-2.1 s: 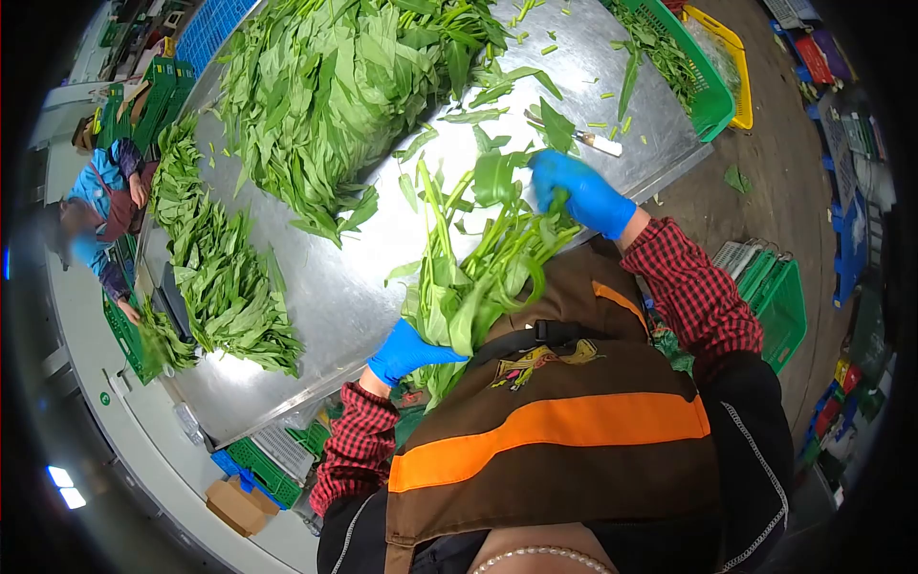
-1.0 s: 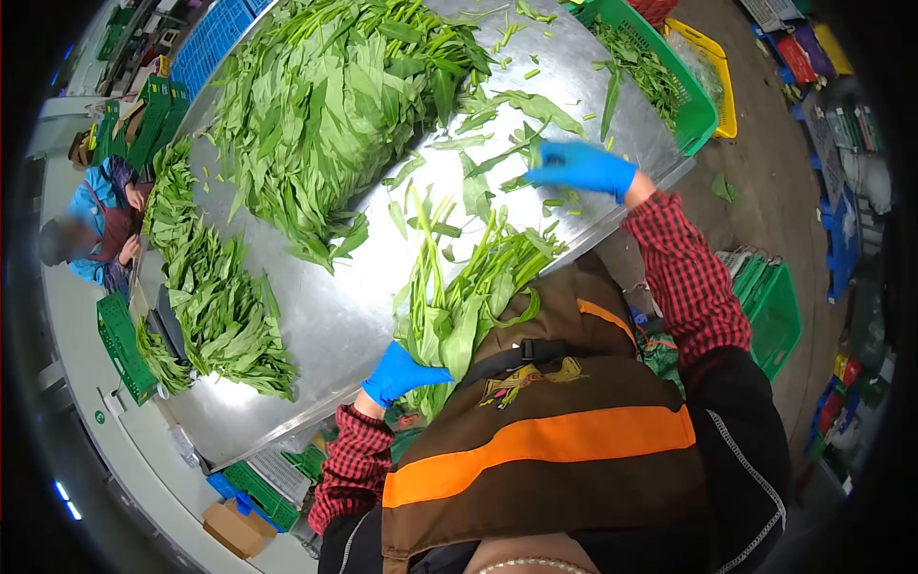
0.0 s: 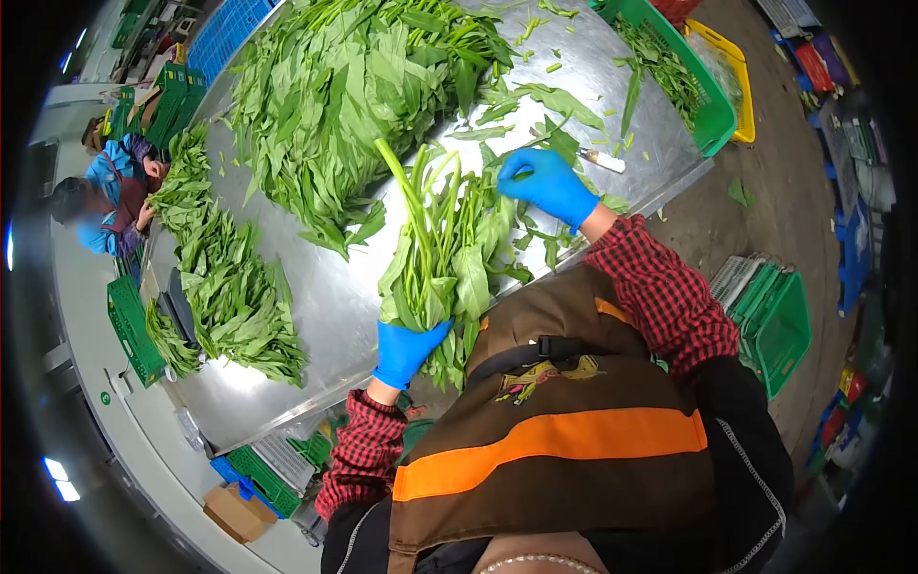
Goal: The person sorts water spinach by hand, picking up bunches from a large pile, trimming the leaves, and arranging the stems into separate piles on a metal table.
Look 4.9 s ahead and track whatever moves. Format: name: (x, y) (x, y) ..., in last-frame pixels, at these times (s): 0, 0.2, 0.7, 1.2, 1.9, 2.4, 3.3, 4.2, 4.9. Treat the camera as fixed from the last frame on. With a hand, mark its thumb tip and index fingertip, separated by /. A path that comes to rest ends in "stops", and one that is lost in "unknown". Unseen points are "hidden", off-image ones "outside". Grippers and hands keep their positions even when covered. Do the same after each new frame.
bunch of water spinach: (442, 265) (444, 261) (410, 282) (399, 265) (396, 280) (390, 278) (459, 278) (481, 295) (481, 289)
left hand: (449, 322)/(425, 286) (453, 318)/(427, 277) (394, 330)/(402, 293) (386, 317)/(407, 292) (370, 339)/(396, 302) (377, 347)/(399, 305) (463, 365)/(445, 309) (472, 379)/(454, 301) (468, 377)/(447, 298)
right hand: (500, 187)/(499, 181) (478, 238)/(495, 203) (543, 130)/(538, 133) (419, 178)/(437, 196) (459, 121)/(435, 118) (430, 201)/(458, 174) (512, 210)/(502, 199) (531, 278)/(527, 266) (586, 171)/(593, 175)

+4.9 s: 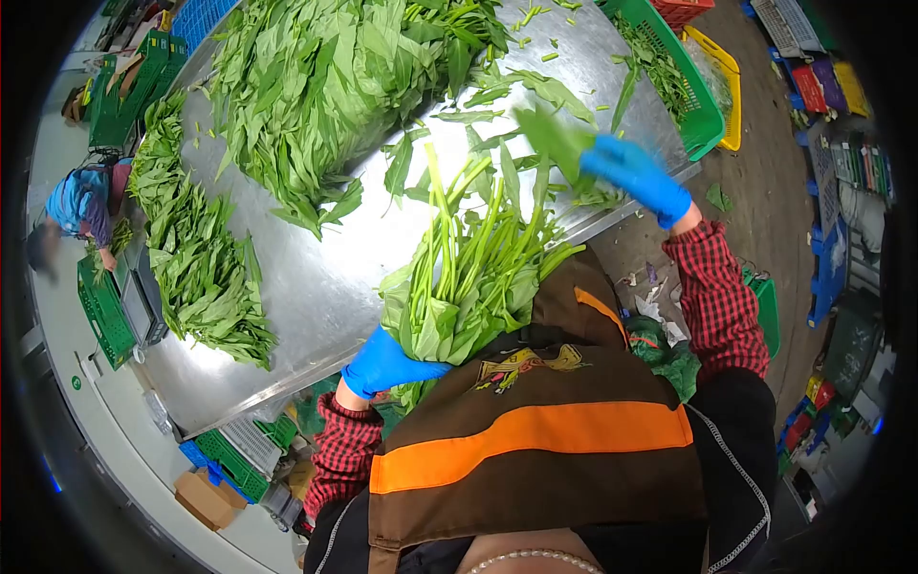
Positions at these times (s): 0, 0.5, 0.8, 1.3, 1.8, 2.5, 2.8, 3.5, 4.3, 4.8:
bunch of water spinach: (466, 280) (470, 281) (472, 282) (477, 283) (476, 283) (431, 289) (372, 274) (377, 272) (394, 262) (374, 265)
left hand: (450, 371)/(429, 288) (447, 366)/(431, 292) (452, 370)/(437, 293) (451, 367)/(437, 293) (451, 373)/(438, 291) (372, 311)/(386, 273) (329, 274)/(307, 281) (331, 269)/(312, 268) (341, 287)/(342, 242) (364, 327)/(347, 263)
right hand: (584, 168)/(589, 172) (557, 208)/(545, 206) (548, 197)/(540, 179) (537, 234)/(540, 247) (533, 220)/(531, 233) (547, 163)/(544, 171) (556, 161)/(562, 147) (548, 128)/(538, 125) (485, 177)/(476, 167) (512, 121)/(506, 109)

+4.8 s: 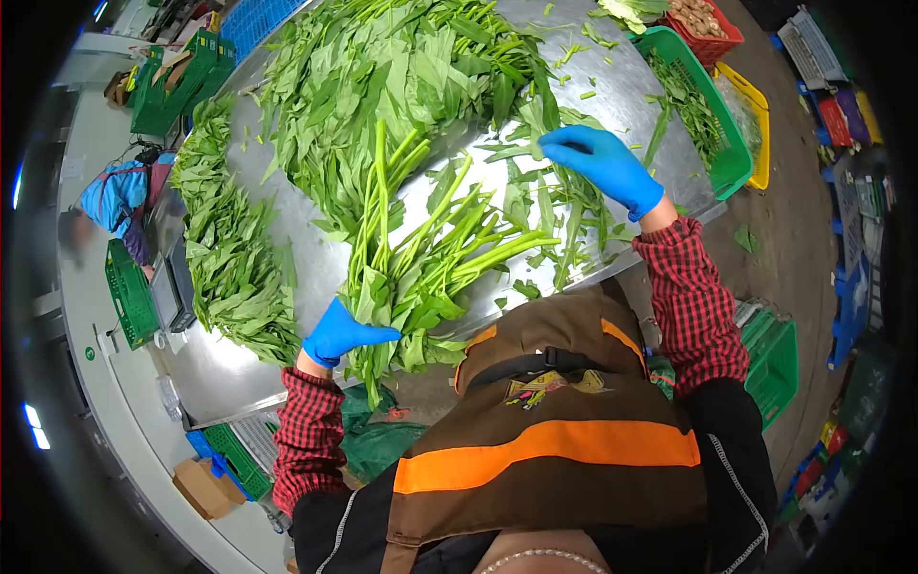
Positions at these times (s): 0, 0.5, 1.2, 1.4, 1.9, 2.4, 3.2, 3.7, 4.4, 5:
bunch of water spinach: (413, 280) (420, 290) (448, 328) (471, 285) (571, 140) (478, 245) (476, 228) (475, 181) (487, 226) (605, 171)
left hand: (398, 336)/(387, 276) (401, 355)/(395, 275) (398, 381)/(424, 338) (402, 312)/(392, 241) (483, 320)/(486, 271) (466, 319)/(480, 306) (481, 300)/(495, 299) (437, 296)/(441, 288) (491, 294)/(494, 284) (392, 292)/(394, 286)
right hand: (549, 156)/(544, 145) (534, 143)/(548, 53) (538, 362)/(505, 341) (543, 346)/(521, 323) (528, 261)/(532, 224) (508, 319)/(500, 310) (498, 325)/(498, 315) (584, 231)/(576, 223) (504, 301)/(505, 297) (570, 245)/(571, 242)

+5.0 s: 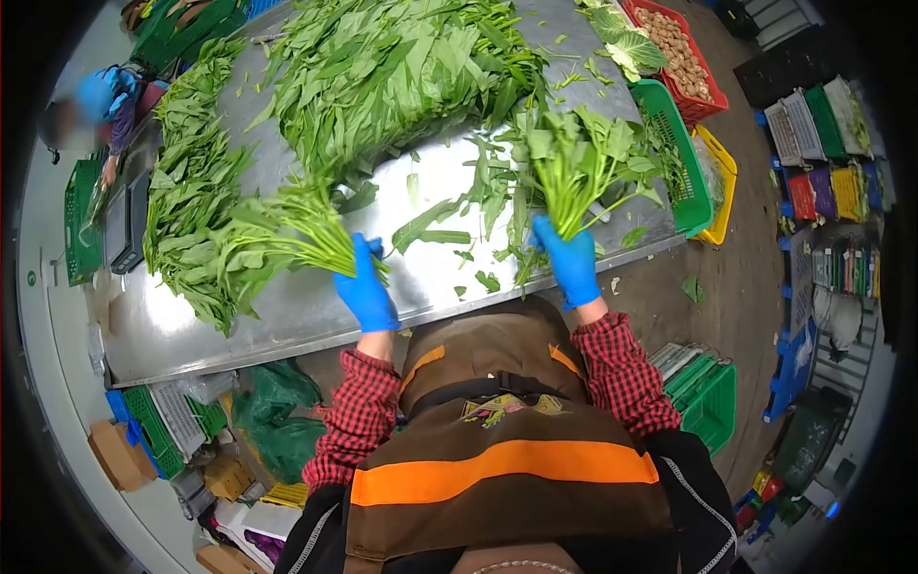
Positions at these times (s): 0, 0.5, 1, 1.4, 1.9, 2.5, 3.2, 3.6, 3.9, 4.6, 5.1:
bunch of water spinach: (574, 175) (438, 215) (430, 252) (380, 256) (290, 226) (182, 190) (189, 191) (193, 182) stops
bunch of water spinach: hidden hidden hidden hidden hidden hidden hidden hidden hidden (307, 113) (270, 126)
left hand: (356, 241)/(358, 237) (464, 281)/(473, 277) (385, 305)/(380, 287) (304, 287)/(304, 269) (222, 283)/(217, 261) (140, 240)/(140, 224) (151, 247)/(145, 220) (135, 241)/(126, 224) (158, 193)/(156, 184) (279, 88)/(284, 92) (247, 104)/(272, 99)
right hand: (536, 224)/(536, 224) (454, 336)/(470, 298) (500, 236)/(480, 223) (443, 174)/(402, 179) (411, 192)/(401, 205) (386, 247)/(381, 257) (347, 237)/(345, 243) (350, 233)/(351, 238) (377, 161)/(380, 167) (295, 68)/(320, 64) (245, 130)/(266, 94)

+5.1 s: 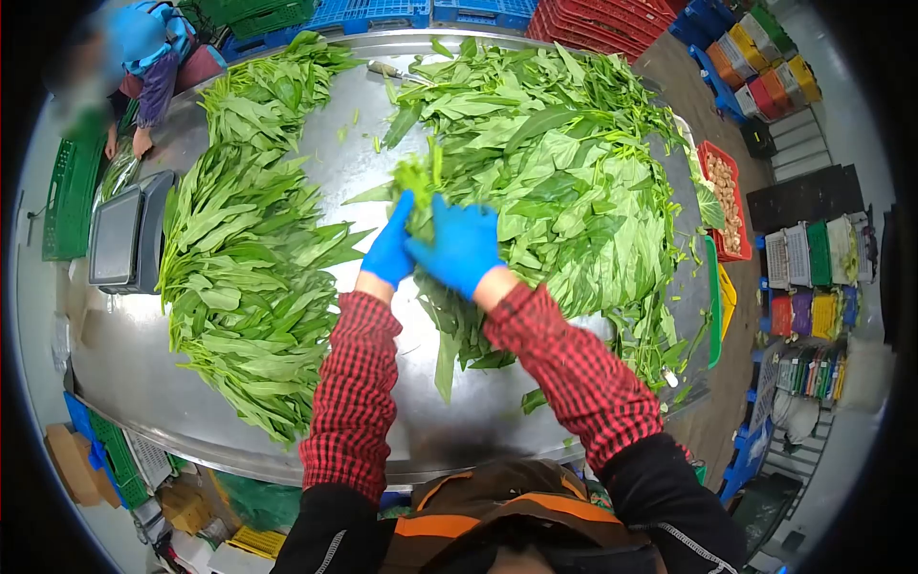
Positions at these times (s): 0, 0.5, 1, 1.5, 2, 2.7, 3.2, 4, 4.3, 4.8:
bunch of water spinach: (442, 251) (399, 312) (513, 383) (618, 376) (622, 373) (628, 375) (652, 425) (624, 401) (612, 403) (596, 425)
small white-handled knife: (668, 376) (668, 376) (668, 376) (680, 368) (679, 389) (654, 370) (664, 368) (663, 397) stops
left hand: (406, 195)/(433, 196) (380, 292)/(388, 274) (520, 402)/(514, 376) (641, 389)/(625, 370) (643, 382)/(634, 365) (645, 381)/(639, 368) (670, 385)/(668, 388) (618, 409)/(610, 406) (623, 428)/(613, 410) (581, 473)/(578, 441)
right hand: (409, 246)/(443, 198) (422, 307)/(429, 276) (635, 392)/(644, 382) (681, 375)/(681, 372) (680, 398)/(681, 389) (655, 388)/(658, 381) (666, 379)/(669, 371) (640, 399)/(625, 385) (630, 392)/(610, 385) (623, 415)/(624, 387)

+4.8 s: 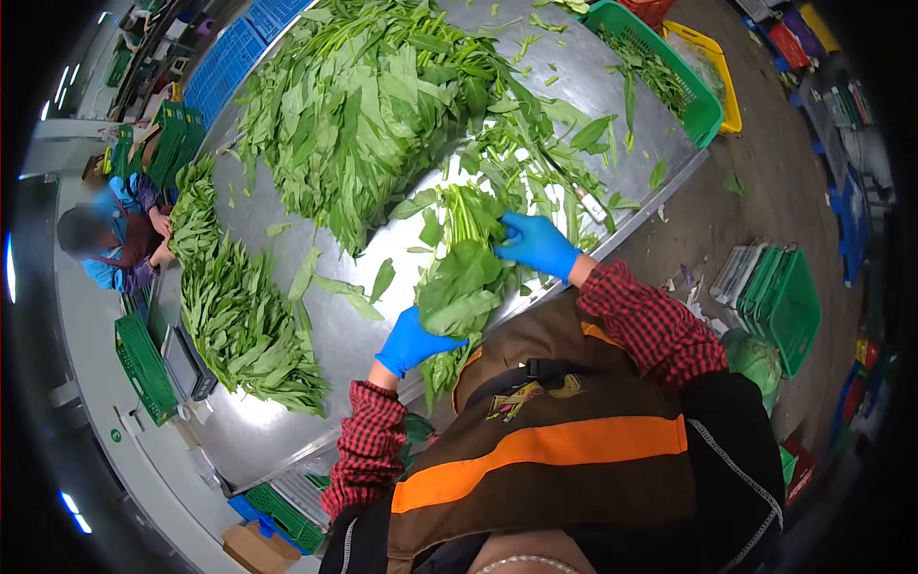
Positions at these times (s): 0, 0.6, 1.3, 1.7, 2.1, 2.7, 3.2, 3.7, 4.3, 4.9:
bunch of water spinach: (459, 280) (462, 301) (465, 305) (465, 305) (453, 294) (384, 295) (367, 313) (385, 314) (360, 299) (352, 303)
left hand: (463, 341)/(456, 306) (458, 362)/(458, 325) (452, 379)/(449, 330) (449, 380)/(446, 334) (450, 367)/(441, 328) (342, 309)/(370, 276) (318, 316)/(343, 287) (334, 319)/(356, 288) (358, 369)/(342, 310) (341, 372)/(336, 334)
right hand: (494, 253)/(492, 220) (502, 252)/(485, 240) (556, 177)/(557, 173) (501, 249)/(498, 227) (515, 264)/(518, 273) (524, 184)/(516, 183) (537, 205)/(531, 194) (490, 240)/(484, 235) (525, 150)/(514, 144) (457, 204)/(457, 214)

